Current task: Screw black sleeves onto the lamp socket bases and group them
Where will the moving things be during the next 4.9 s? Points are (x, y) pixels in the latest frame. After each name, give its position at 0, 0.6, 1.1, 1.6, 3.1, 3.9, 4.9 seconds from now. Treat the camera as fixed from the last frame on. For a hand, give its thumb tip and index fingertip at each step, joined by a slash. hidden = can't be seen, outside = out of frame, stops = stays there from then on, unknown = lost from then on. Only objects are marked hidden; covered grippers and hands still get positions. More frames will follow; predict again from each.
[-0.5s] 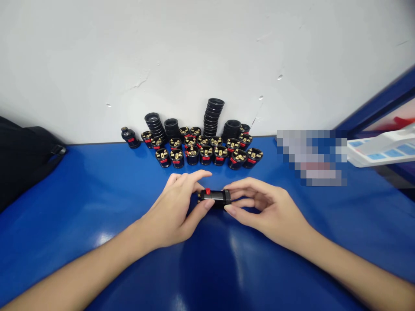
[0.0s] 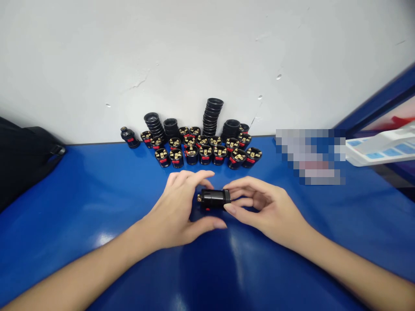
left hand: (221, 216)/(216, 178) (214, 207)/(212, 171) (219, 216)/(211, 170) (218, 213)/(212, 175) (210, 206)/(213, 180) (211, 207)/(213, 192) (211, 200)/(205, 175)

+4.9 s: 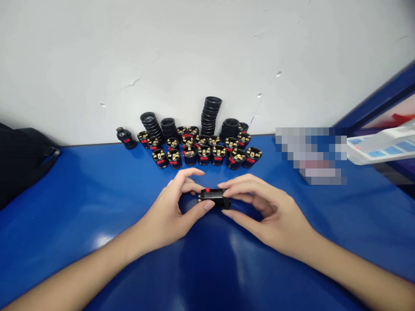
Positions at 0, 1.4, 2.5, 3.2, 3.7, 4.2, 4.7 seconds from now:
black threaded sleeve ring: (226, 200) hidden hidden hidden (232, 203) (232, 206) (232, 207)
black domed socket cap: (147, 117) (147, 117) (162, 117) (191, 193) (198, 200) (201, 200) (203, 204)
left hand: (210, 203)/(203, 176) (209, 207)/(211, 181) (158, 128)/(162, 126) (197, 201)/(196, 191) (208, 213)/(210, 185) (210, 201)/(211, 195) (209, 189)/(210, 202)
right hand: (228, 209)/(224, 198) (224, 209)/(221, 187) (222, 210)/(215, 190) (223, 208)/(217, 193) (228, 206)/(217, 192) (231, 206)/(218, 199) (232, 207)/(218, 200)

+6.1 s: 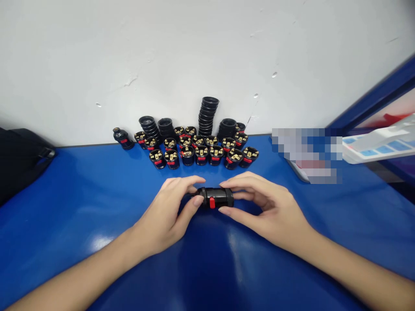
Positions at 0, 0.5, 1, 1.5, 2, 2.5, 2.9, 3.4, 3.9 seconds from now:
black lamp socket base with red switch: (216, 198) (216, 201) (217, 199) (216, 202) (217, 201) (216, 200) (217, 202) (219, 203) (217, 210)
black domed socket cap: (199, 197) (198, 203) (200, 199) (198, 199) (200, 204) (199, 199) (201, 202) (206, 205) (219, 205)
left hand: (200, 200)/(205, 181) (207, 215)/(211, 188) (201, 206)/(205, 180) (202, 202)/(208, 189) (209, 216)/(213, 192) (209, 213)/(208, 189) (208, 214)/(210, 193) (208, 216)/(215, 193) (180, 170)/(188, 159)
right hand: (224, 208)/(221, 190) (222, 210)/(220, 194) (223, 208)/(222, 191) (221, 212)/(220, 194) (223, 211)/(222, 194) (224, 209)/(222, 193) (224, 212)/(223, 194) (222, 213)/(216, 196) (217, 219)/(213, 201)

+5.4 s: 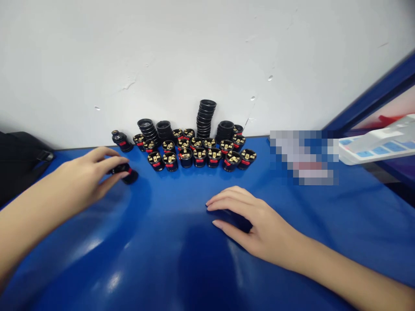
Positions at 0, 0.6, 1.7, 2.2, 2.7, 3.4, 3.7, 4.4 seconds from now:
black lamp socket base with red switch: (126, 173) (117, 151) (112, 148) stops
black threaded sleeve ring: (132, 177) (122, 158) hidden hidden (119, 157) stops
black domed socket cap: (117, 168) (110, 148) stops
black lamp socket base with red switch: (139, 142) (139, 142) (138, 159) (139, 167) (160, 194) (214, 202) (211, 204) (209, 206)
left hand: (128, 169)/(128, 163) (117, 148)/(113, 141) (131, 156)/(133, 160) (137, 168)/(143, 158) (160, 196)/(171, 189) (178, 186)/(186, 177) (169, 166)/(175, 161) (162, 130)/(165, 131)
right hand: (218, 219)/(208, 213) (218, 219)/(208, 214) (220, 219)/(208, 213) (219, 219)/(209, 214) (219, 219)/(209, 214) (219, 210)/(213, 197) (222, 211)/(211, 196) (231, 207)/(212, 196)

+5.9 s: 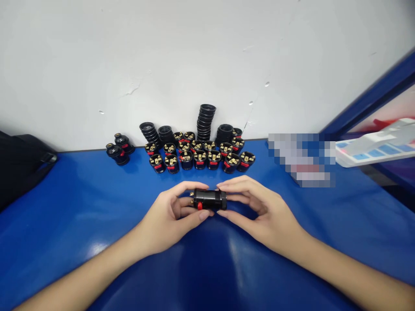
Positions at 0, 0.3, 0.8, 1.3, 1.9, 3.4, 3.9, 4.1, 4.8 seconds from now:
black lamp socket base with red switch: (205, 200) (207, 202) (208, 210) (212, 206) (211, 208) (208, 209) stops
black threaded sleeve ring: (223, 200) (224, 205) (225, 211) (228, 206) (227, 207) (223, 208) stops
left hand: (210, 213)/(208, 190) (214, 206)/(208, 198) (212, 226)/(209, 204) (213, 226)/(216, 206) (204, 218)/(217, 205) (205, 218)/(207, 183) (217, 233)/(212, 185) (206, 216)/(211, 189) (204, 218)/(207, 190)
right hand: (222, 212)/(219, 194) (224, 212)/(221, 201) (222, 221)/(219, 204) (221, 221)/(222, 199) (220, 219)/(219, 202) (218, 220)/(217, 203) stops

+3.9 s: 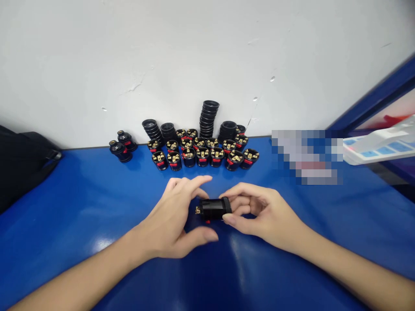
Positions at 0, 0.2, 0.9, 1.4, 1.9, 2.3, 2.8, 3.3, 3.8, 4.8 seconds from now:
black lamp socket base with red switch: (211, 209) (210, 208) (212, 208) (210, 209) (211, 210) (210, 210) (210, 210) (209, 202) (209, 204) (210, 200)
black threaded sleeve ring: (227, 207) (226, 206) (227, 205) (226, 208) (225, 209) (226, 208) (226, 208) (223, 201) (222, 203) (224, 198)
left hand: (220, 229)/(215, 181) (209, 213)/(214, 185) (207, 215)/(210, 186) (211, 215)/(215, 186) (207, 209)/(212, 182) (222, 234)/(215, 185) (218, 229)/(211, 192) (205, 210)/(204, 181) (205, 204)/(206, 178) (207, 209)/(207, 178)
right hand: (221, 220)/(221, 204) (220, 219)/(220, 203) (220, 217)/(222, 203) (220, 221)/(221, 204) (221, 221)/(221, 205) (220, 223)/(220, 206) (220, 221)/(221, 205) (220, 213)/(217, 194) stops

